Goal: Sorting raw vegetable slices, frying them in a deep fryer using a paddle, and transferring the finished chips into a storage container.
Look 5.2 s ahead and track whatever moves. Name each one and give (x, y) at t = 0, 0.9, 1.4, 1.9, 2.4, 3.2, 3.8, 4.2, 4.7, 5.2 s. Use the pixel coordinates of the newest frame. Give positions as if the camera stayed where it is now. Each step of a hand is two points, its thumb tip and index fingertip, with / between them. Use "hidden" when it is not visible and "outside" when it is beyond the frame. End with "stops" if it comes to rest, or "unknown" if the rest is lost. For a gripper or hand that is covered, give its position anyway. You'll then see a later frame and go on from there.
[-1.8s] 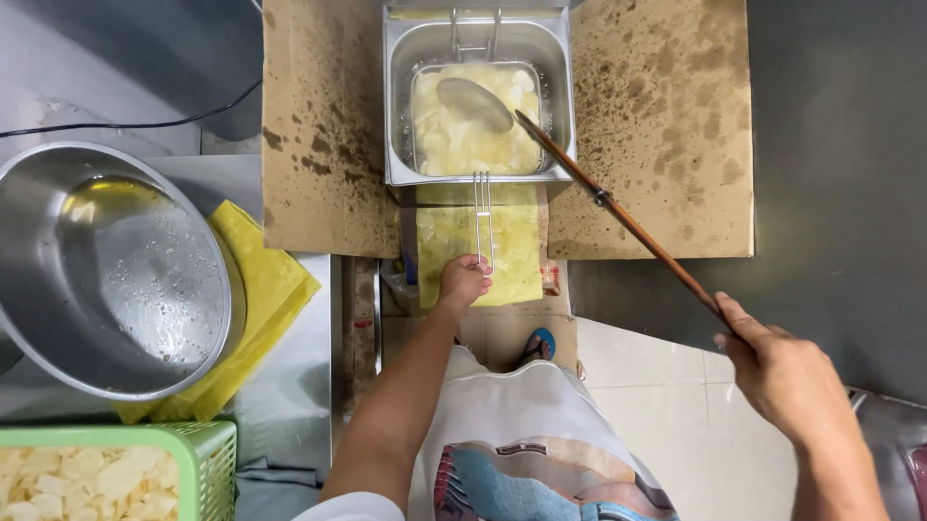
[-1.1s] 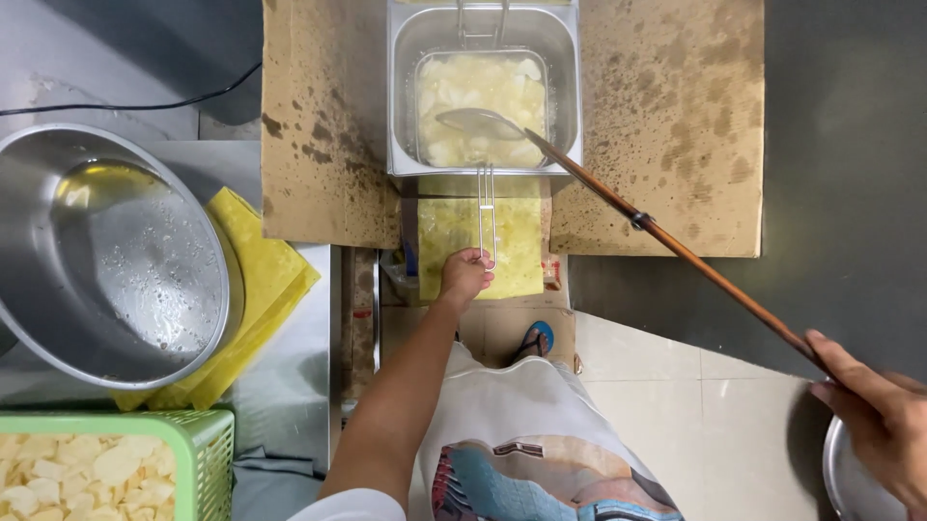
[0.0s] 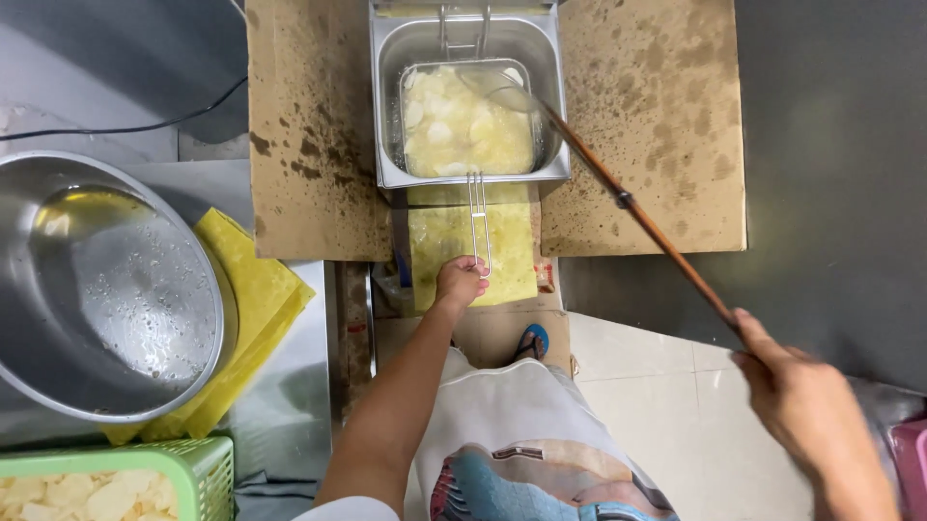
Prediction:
wooden-handled mesh skimmer: (630, 204) (604, 226) (629, 247) (575, 223) (572, 201) (587, 235) (589, 241) (593, 239) (603, 233) (614, 228)
left hand: (479, 266)/(484, 263) (478, 269)/(484, 264) (478, 269)/(483, 265) (476, 270)/(483, 265) (478, 269)/(484, 264) (476, 269)/(484, 266) (477, 268)/(482, 266) (446, 316)/(447, 318) (412, 436)/(417, 432) (427, 519)/(431, 514)
right hand: (740, 366)/(740, 312) (685, 393)/(689, 336) (747, 442)/(755, 386) (652, 395)/(659, 342) (650, 357)/(656, 308) (656, 353)/(655, 308) (695, 392)/(691, 330) (699, 393)/(699, 346) (701, 358)/(696, 314) (697, 338)/(689, 295)

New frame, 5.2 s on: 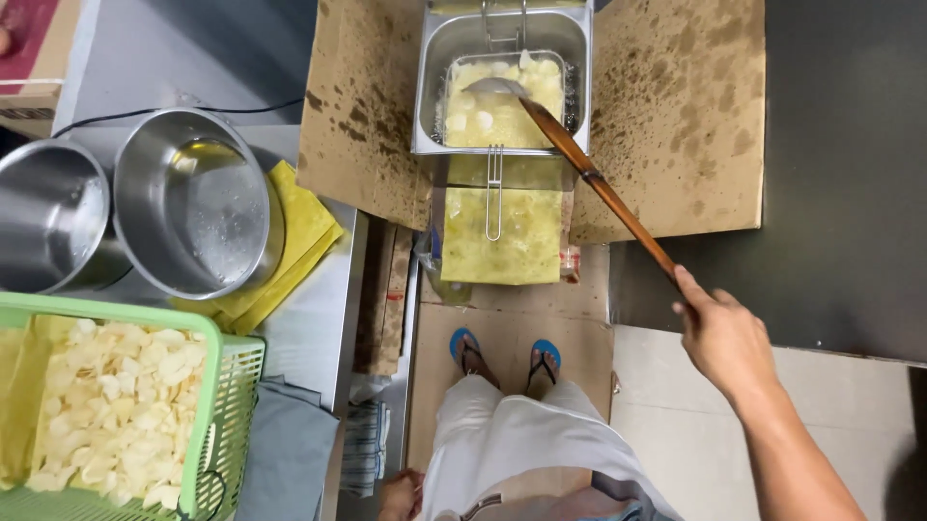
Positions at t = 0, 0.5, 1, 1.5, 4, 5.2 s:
wooden-handled mesh skimmer: (605, 191) (594, 184) (568, 239) (302, 183) hidden hidden
green plastic basket: (116, 408) (116, 408) (116, 408) (116, 408) (76, 435) hidden
batch of fried chips: (116, 410) (116, 410) (116, 410) (116, 410) (56, 495) outside
oil-stained yellow paper liner: (22, 398) (22, 398) (22, 398) (22, 398) (35, 421) hidden
left hand: (420, 475)/(425, 472) (401, 465)/(401, 462) outside outside outside outside
right hand: (681, 307)/(681, 265) (659, 329)/(664, 288) (596, 378)/(606, 348) (441, 306)/(428, 263) (80, 442)/(110, 451) unknown

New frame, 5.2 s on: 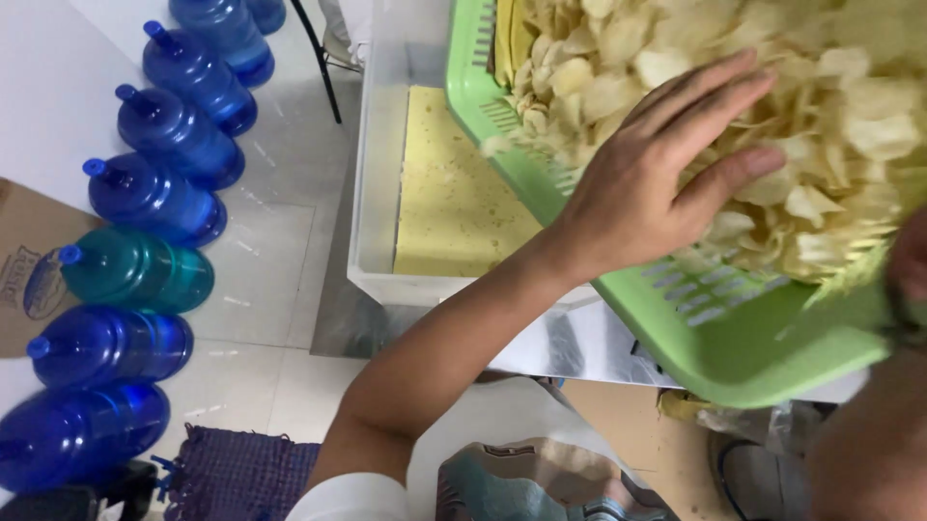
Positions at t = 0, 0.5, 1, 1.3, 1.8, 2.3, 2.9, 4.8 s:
green plastic basket: hidden (696, 98) (677, 73) (675, 48) (676, 117) (691, 163) (670, 148) hidden
batch of fried chips: (710, 123) (513, 128) (449, 168) stops
oil-stained yellow paper liner: hidden (624, 22) (543, 26) (524, 13) (657, 61) (689, 110) (664, 101) (722, 154)
left hand: (766, 160)/(769, 75) (774, 49)/outside (741, 26)/outside (732, 6)/outside (745, 58)/outside (629, 247)/(655, 192) (583, 221)/(641, 185) (563, 203)/(618, 153)

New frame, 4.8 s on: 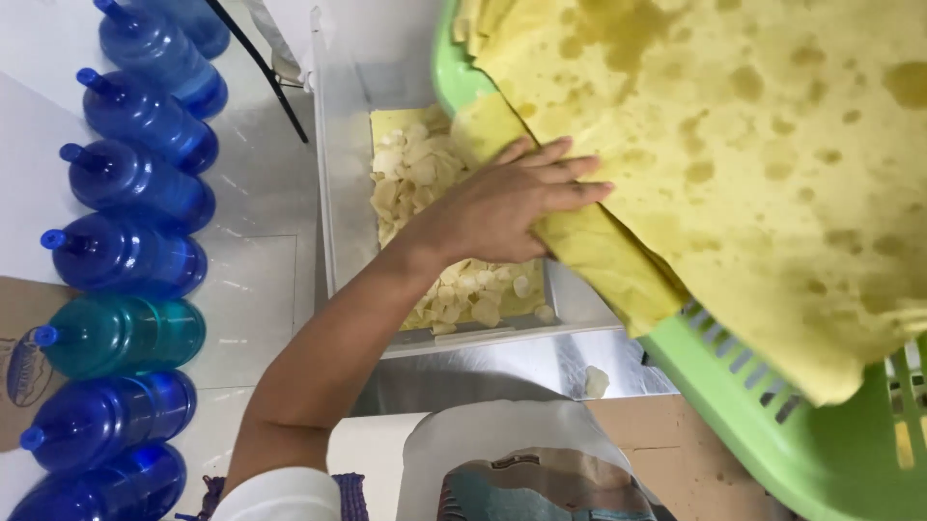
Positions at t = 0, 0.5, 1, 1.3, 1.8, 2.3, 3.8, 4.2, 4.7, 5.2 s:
green plastic basket: hidden hidden outside (808, 196) stops
batch of fried chips: (435, 217) (435, 217) (435, 217) (435, 217) (435, 217) (435, 217) (435, 217) (435, 217) (435, 217) (362, 123)
oil-stained yellow paper liner: (724, 174) (829, 213) outside (775, 191) (788, 184) (788, 184) hidden hidden hidden hidden
single chip: (595, 382) (595, 382) (595, 382) (595, 382) (622, 379) (652, 376) hidden hidden hidden hidden
left hand: (556, 250)/(609, 190) (650, 375)/(727, 233) (539, 319)/(540, 278) (577, 373)/(581, 335) (615, 397)/(615, 354) (673, 382)/(677, 342) (191, 454)/(199, 427) (135, 399)/(145, 383) (144, 241)/(162, 234) (212, 73)/(236, 62)

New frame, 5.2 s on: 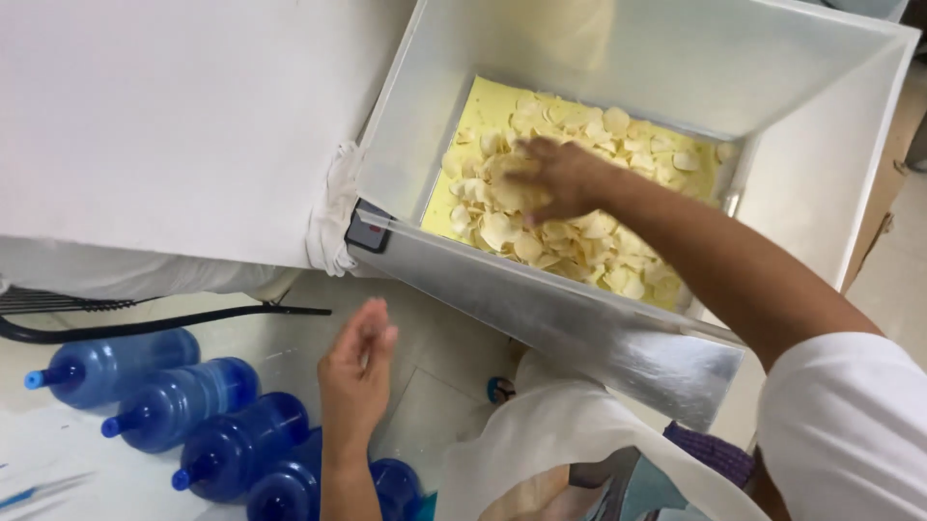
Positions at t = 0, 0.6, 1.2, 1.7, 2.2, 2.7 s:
batch of fried chips: (572, 195) (576, 184) (578, 145) (626, 118) (626, 118) (582, 132)
left hand: (390, 333)/(375, 304) (392, 154)/(353, 117) (442, 57)/(414, 16) unknown
right hand: (530, 223)/(502, 178) (571, 183)/(597, 115) (639, 223)/(610, 173) (763, 134)/(756, 79) (710, 129)/(694, 90) (510, 146)/(502, 119)

